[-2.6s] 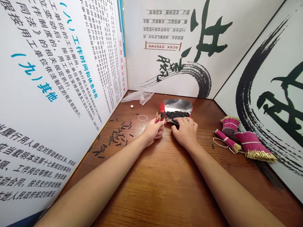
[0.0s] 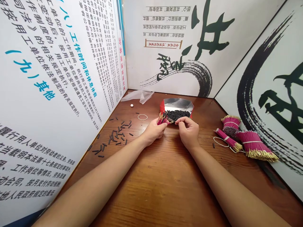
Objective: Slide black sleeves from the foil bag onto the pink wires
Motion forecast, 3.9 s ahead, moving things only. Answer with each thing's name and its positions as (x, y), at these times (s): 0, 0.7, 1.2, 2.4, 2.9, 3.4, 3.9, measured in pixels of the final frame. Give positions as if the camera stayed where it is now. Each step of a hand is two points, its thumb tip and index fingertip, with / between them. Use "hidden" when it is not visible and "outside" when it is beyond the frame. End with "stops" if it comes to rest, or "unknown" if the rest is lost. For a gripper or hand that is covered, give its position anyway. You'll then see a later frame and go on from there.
small black sleeve: (174, 122) (170, 120) (168, 118) hidden hidden hidden hidden
small black sleeve: hidden hidden hidden hidden (176, 117) (173, 120) (169, 118)
left hand: (170, 124)/(168, 123) (168, 123)/(166, 121) (167, 122)/(164, 121) (167, 123)/(161, 122) stops
right hand: (180, 123)/(175, 124) (173, 120)/(172, 119) (170, 121)/(170, 122) (176, 120)/(174, 118) (177, 120)/(175, 119) (177, 120)/(173, 119) (172, 120)/(172, 119)

